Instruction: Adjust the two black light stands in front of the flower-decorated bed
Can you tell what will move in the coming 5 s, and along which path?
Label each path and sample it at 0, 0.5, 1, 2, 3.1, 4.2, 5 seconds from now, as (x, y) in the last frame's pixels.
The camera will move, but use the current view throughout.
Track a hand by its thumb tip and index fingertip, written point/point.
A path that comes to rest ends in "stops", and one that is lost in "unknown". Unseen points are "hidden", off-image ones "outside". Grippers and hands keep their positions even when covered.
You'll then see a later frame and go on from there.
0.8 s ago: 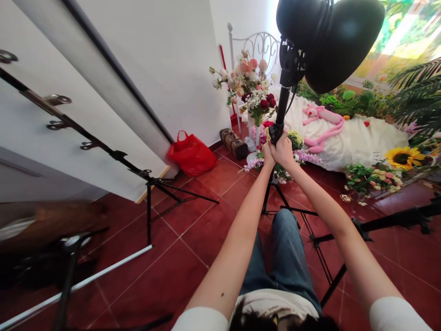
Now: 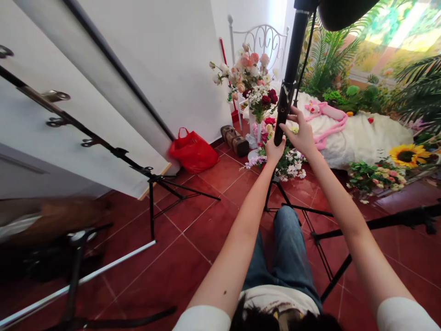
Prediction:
black light stand with dome reflector lamp: (279, 133) (279, 133) (279, 133) (280, 135) (279, 134) (275, 153) (275, 153)
black light stand with LED studio light: (410, 217) (410, 217) (410, 217) (410, 217) (410, 217) (410, 217) (429, 208)
left hand: (286, 135)/(283, 138) (285, 136)/(282, 141) (285, 137)/(283, 141) (285, 136)/(284, 141) (287, 136)/(283, 142) (315, 176)/(311, 170) (437, 214)/(433, 206)
right hand: (283, 122)/(286, 110) (282, 143)/(283, 141) (280, 137)/(284, 138) (289, 142)/(283, 143) (284, 147)/(286, 150) (419, 224)/(417, 227) (429, 218)/(430, 242)

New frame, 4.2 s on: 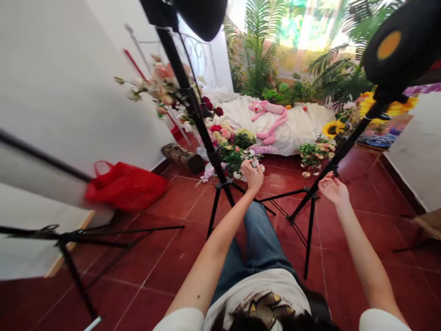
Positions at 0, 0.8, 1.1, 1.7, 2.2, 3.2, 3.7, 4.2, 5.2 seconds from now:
left hand: (257, 165)/(252, 161) (340, 162)/(338, 158) (340, 163)/(338, 158) (337, 165)/(336, 155) (340, 161)/(337, 156) (337, 158)/(337, 156) unknown
right hand: (331, 173)/(329, 175) (335, 167)/(340, 182) (332, 174)/(342, 180) (327, 156)/(336, 150) (331, 139)/(336, 143) (335, 173)/(335, 182) (342, 169)/(333, 179) (335, 174)/(343, 180) (331, 166)/(337, 180)

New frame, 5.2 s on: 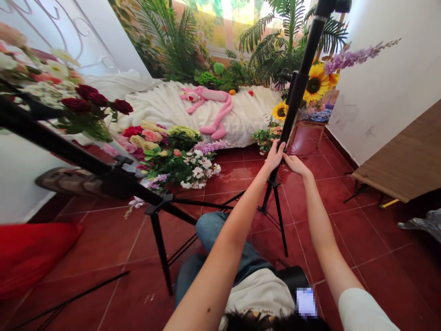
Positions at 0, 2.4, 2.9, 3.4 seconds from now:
black light stand with dome reflector lamp: (117, 178) (74, 140) (67, 144) (65, 145)
black light stand with LED studio light: (283, 143) (239, 171) stops
left hand: (284, 143)/(285, 142) (67, 137)/(99, 149) (62, 139)/(99, 149) (68, 139)/(101, 148)
right hand: (278, 153)/(287, 165) (101, 157)/(128, 165) (91, 153)/(120, 164) (106, 156)/(120, 167)

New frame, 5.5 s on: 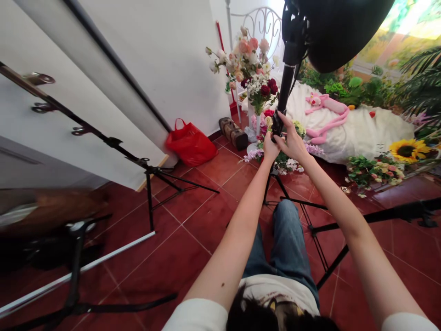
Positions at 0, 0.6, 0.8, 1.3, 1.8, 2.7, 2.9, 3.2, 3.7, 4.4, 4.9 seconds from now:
black light stand with dome reflector lamp: (278, 126) (277, 126) (276, 128) (277, 127) (276, 128) (275, 127) (275, 128) (275, 128) (276, 128) (275, 124) (274, 148)
right hand: (275, 136)/(277, 116) (287, 137)/(286, 134) (287, 132)/(287, 132) (280, 130)/(288, 127) (276, 134)/(280, 135) (285, 132)/(277, 136) (285, 131)/(282, 136) (285, 131)/(287, 137) (283, 137)/(285, 140) (379, 211)/(377, 208) (402, 217)/(399, 221)

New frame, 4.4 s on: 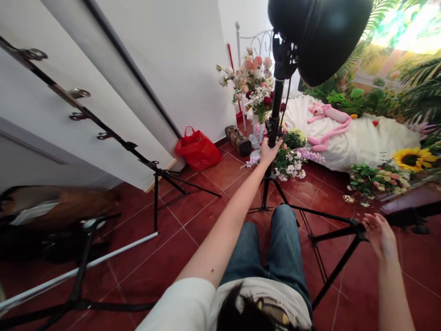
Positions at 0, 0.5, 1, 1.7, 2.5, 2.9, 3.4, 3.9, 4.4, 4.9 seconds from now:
black light stand with dome reflector lamp: (273, 131) (270, 153) stops
black light stand with LED studio light: (408, 218) (408, 218) outside outside outside outside (434, 204) (438, 212) (433, 211) (433, 211)
left hand: (282, 141)/(273, 143) (346, 170)/(341, 169) outside outside/(439, 211) outside (430, 182)/outside (419, 184)/(434, 198) (426, 186)/(440, 208) stops
right hand: (375, 219)/(375, 216) (399, 225)/(397, 229) (434, 227)/(417, 234) (419, 218)/(421, 236) unknown

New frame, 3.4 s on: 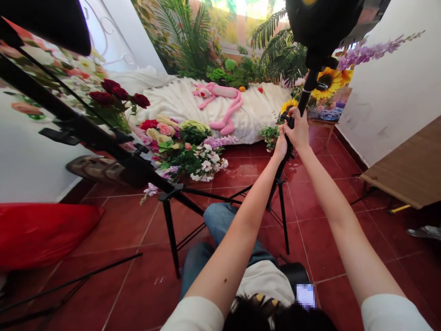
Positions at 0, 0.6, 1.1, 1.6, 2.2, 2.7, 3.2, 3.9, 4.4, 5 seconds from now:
black light stand with dome reflector lamp: (136, 169) (136, 169) (136, 169) (136, 169) (136, 169) (136, 169) (110, 140) (124, 139) (129, 138) (131, 139)
black light stand with LED studio light: (288, 136) (290, 140) (290, 141) (290, 141) (291, 140) (290, 142) (290, 143) (281, 148) stops
left hand: (281, 126)/(293, 131) (282, 125)/(296, 136) (282, 125)/(297, 136) (282, 124)/(297, 135) (284, 128)/(297, 139) (188, 165)/(190, 167) (118, 127)/(119, 139) (125, 134)/(130, 140) stops
right hand: (287, 121)/(287, 114) (293, 151)/(295, 147) (289, 156)/(293, 159) (289, 152)/(291, 164) (295, 146)/(294, 163) (298, 146)/(295, 163) (294, 148)/(297, 165) (234, 140)/(238, 154) (139, 140)/(155, 156) (144, 146)/(143, 150)

